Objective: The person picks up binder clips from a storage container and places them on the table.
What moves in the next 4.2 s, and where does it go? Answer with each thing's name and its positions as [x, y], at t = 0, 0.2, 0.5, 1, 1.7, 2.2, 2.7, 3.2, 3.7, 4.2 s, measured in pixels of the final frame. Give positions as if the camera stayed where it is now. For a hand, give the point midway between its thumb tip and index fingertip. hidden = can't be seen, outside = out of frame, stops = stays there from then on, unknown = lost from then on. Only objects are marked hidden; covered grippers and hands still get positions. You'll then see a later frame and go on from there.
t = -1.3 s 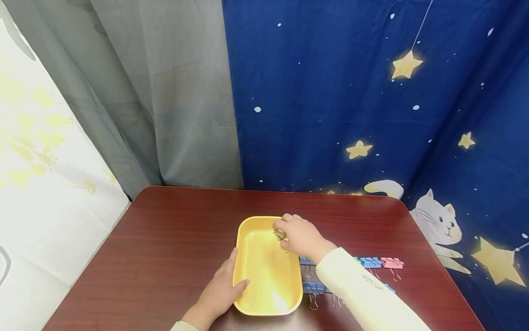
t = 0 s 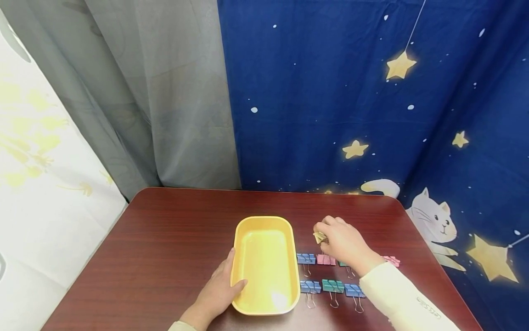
yellow binder clip: [319, 237] [327, 238] [343, 242] [360, 249] [385, 265] [396, 275] [399, 281] [398, 284] [395, 285] hidden
right hand: [315, 242] [323, 242] [338, 246] [355, 254] [380, 270] [391, 279] [393, 286] stops

